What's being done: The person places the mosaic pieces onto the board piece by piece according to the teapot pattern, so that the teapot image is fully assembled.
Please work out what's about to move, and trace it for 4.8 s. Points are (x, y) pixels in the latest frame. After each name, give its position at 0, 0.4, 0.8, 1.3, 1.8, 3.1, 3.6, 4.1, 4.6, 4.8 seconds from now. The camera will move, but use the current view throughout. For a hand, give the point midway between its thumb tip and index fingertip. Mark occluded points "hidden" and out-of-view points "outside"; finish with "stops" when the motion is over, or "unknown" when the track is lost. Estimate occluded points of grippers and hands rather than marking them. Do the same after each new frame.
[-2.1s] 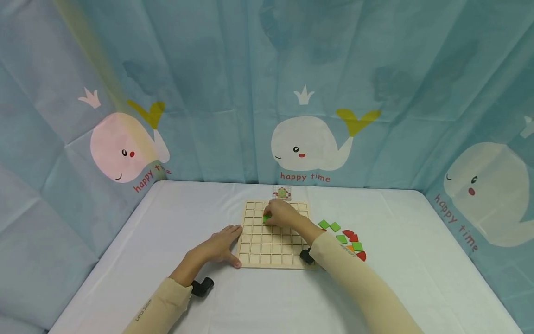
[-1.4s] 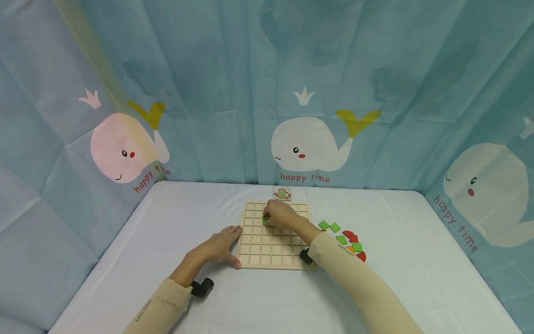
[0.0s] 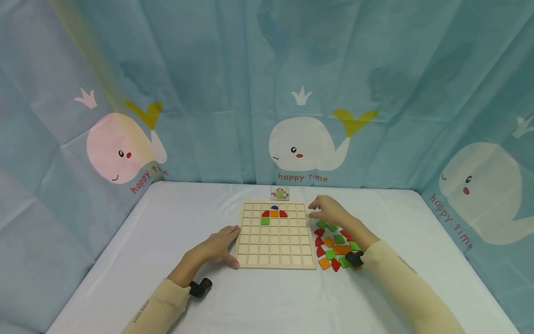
green square tile: (332, 227) (332, 227) (332, 226) (335, 225) (334, 225) (328, 216) (325, 210) (314, 206) (296, 207) (289, 208)
right hand: (304, 214) (318, 221) (325, 230) (328, 230) (329, 229) (323, 217) (320, 212) (309, 208) (290, 210) (282, 212)

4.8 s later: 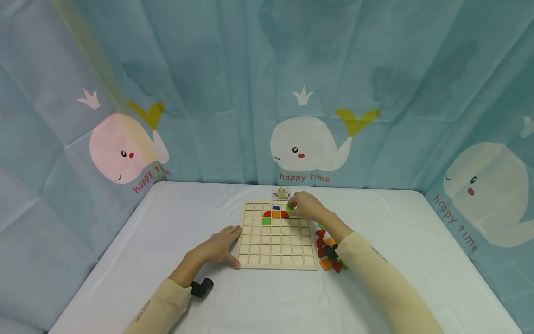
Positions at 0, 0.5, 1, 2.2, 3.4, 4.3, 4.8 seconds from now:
green square tile: (290, 208) (276, 215) (275, 220) stops
right hand: (284, 213) (270, 220) (269, 224) (290, 215) (317, 230) (319, 229) (313, 225)

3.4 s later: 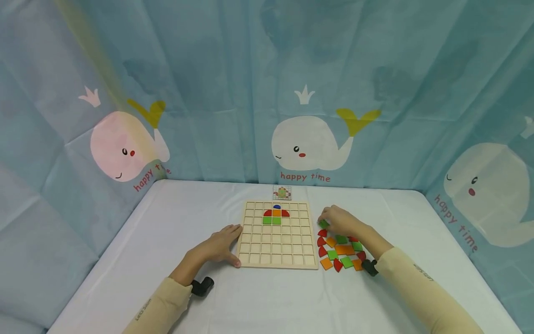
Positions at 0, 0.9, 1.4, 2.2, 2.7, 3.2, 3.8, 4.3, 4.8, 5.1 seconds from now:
green square tile: (323, 224) (325, 223) (319, 221) (302, 217) (293, 217) (285, 219) stops
right hand: (318, 230) (319, 228) (313, 225) (296, 220) (286, 220) (280, 222) (279, 223) (284, 220) (304, 214) (311, 222)

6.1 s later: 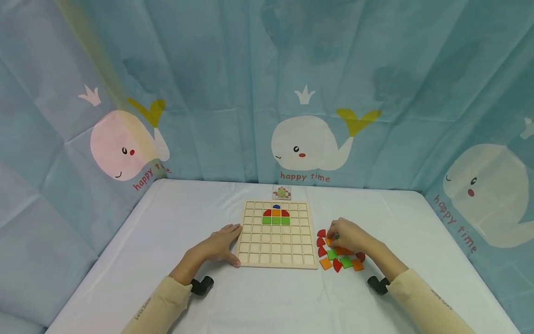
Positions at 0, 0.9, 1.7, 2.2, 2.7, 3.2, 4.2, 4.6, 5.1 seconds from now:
orange square tile: (330, 241) (326, 232) (297, 224) (277, 225) (267, 228) stops
right hand: (324, 246) (320, 238) (289, 228) (270, 228) (260, 230) (259, 232) (303, 220) (322, 230) (333, 242)

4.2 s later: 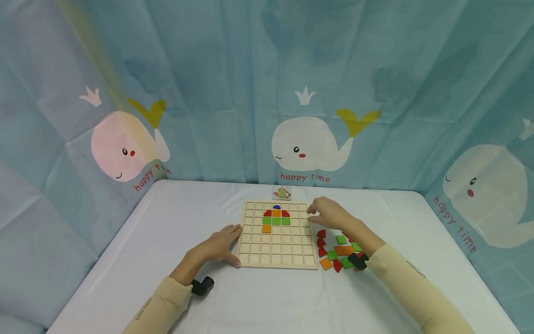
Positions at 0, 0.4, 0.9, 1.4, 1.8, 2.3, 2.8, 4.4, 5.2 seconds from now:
green square tile: (341, 239) (341, 239) (341, 239) (341, 239) (339, 237) (333, 235) (322, 231) (276, 229) (276, 229)
right hand: (303, 220) (322, 230) (333, 242) (334, 244) (332, 242) (328, 239) (315, 235) (269, 232) (295, 222)

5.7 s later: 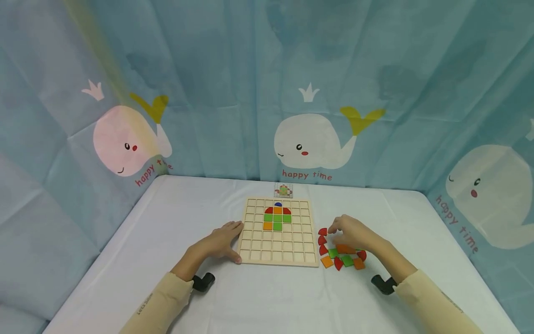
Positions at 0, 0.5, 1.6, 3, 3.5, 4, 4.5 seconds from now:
orange square tile: (341, 248) (340, 248) (335, 241) (315, 227) (293, 224) (286, 226) (287, 227)
right hand: (326, 241) (335, 253) (330, 246) (309, 231) (286, 228) (280, 229) (292, 228)

